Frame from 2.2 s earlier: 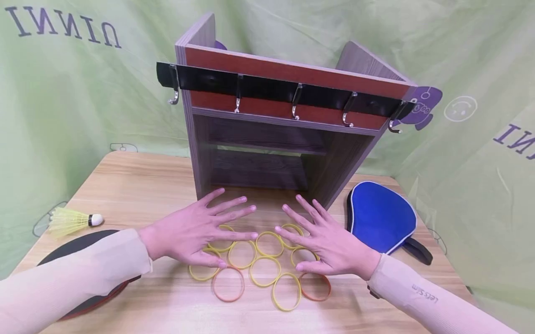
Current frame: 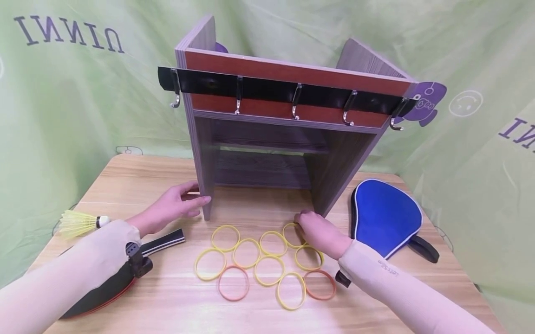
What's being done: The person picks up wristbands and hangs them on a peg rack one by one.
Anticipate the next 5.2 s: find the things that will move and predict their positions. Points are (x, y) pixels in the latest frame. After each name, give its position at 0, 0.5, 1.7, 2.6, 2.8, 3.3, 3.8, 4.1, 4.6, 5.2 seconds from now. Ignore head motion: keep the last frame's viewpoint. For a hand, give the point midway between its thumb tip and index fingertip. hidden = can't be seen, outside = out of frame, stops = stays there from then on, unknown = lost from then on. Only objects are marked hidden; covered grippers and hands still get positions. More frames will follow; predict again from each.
yellow wristband: (295, 235) (295, 233) (286, 218) (213, 173) (199, 159) (176, 120) stops
right hand: (299, 230) (299, 225) (293, 212) (233, 175) (220, 164) (198, 139) (194, 138) (195, 142) (203, 147) (244, 184)

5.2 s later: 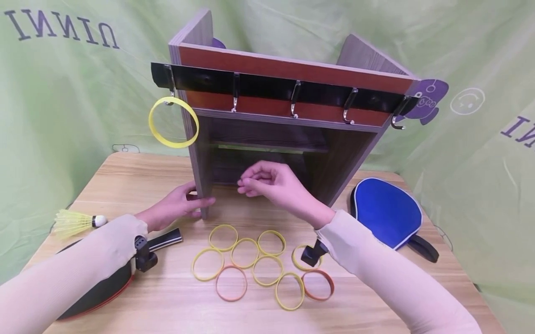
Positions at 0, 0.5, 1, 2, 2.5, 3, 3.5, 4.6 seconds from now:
yellow wristband: (272, 243) (272, 243) (272, 243) (274, 235) (260, 221) (245, 176) (236, 132) (232, 128)
right hand: (242, 183) (272, 220) (282, 240) (284, 231) (275, 219) (264, 180) (256, 146) (246, 155)

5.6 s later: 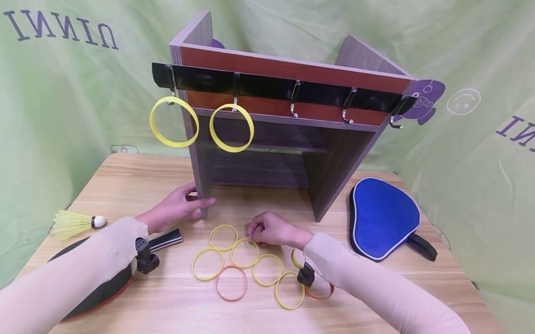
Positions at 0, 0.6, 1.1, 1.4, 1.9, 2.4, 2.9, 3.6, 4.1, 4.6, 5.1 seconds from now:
yellow wristband: (245, 253) (245, 253) (247, 250) (251, 241) (267, 197) (287, 147) (292, 130) (287, 131) stops
right hand: (249, 241) (250, 243) (254, 240) (261, 233) (282, 194) (303, 153) (308, 141) (298, 155) (273, 224) (266, 255) (269, 259)

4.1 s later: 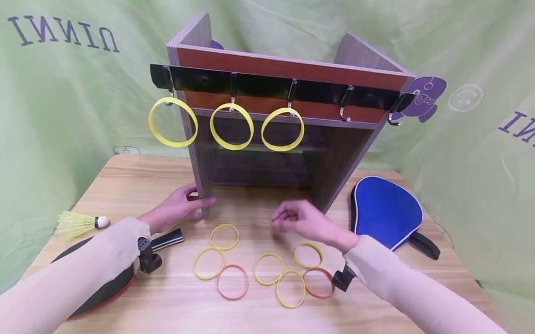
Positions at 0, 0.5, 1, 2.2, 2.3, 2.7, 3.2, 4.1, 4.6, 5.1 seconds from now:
yellow wristband: (269, 269) (269, 269) (269, 270) (279, 227) (285, 216) (315, 171) (344, 132) (336, 135) stops
right hand: (274, 223) (267, 254) (270, 258) (292, 224) (298, 215) (331, 175) (357, 143) (314, 175) (267, 211) (233, 226)

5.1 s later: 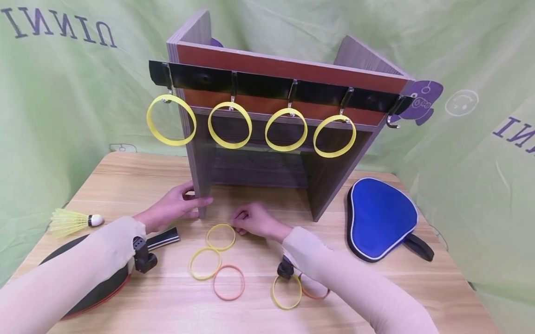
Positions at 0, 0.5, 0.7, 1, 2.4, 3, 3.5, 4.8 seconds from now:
yellow wristband: (221, 237) (221, 237) (221, 236) (223, 236) (337, 187) (389, 138) (379, 140) (381, 140)
right hand: (230, 226) (227, 228) (227, 228) (230, 228) (354, 191) (401, 149) (383, 154) (218, 244)

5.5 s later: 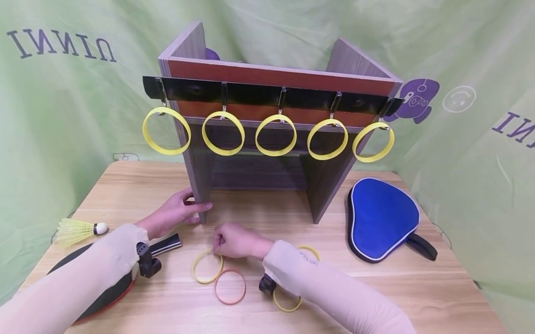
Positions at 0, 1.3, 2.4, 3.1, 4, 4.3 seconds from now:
yellow wristband: (207, 267) (177, 204) (167, 130) stops
right hand: (214, 253) (196, 200) (183, 146) (185, 163) (224, 266) (226, 275)

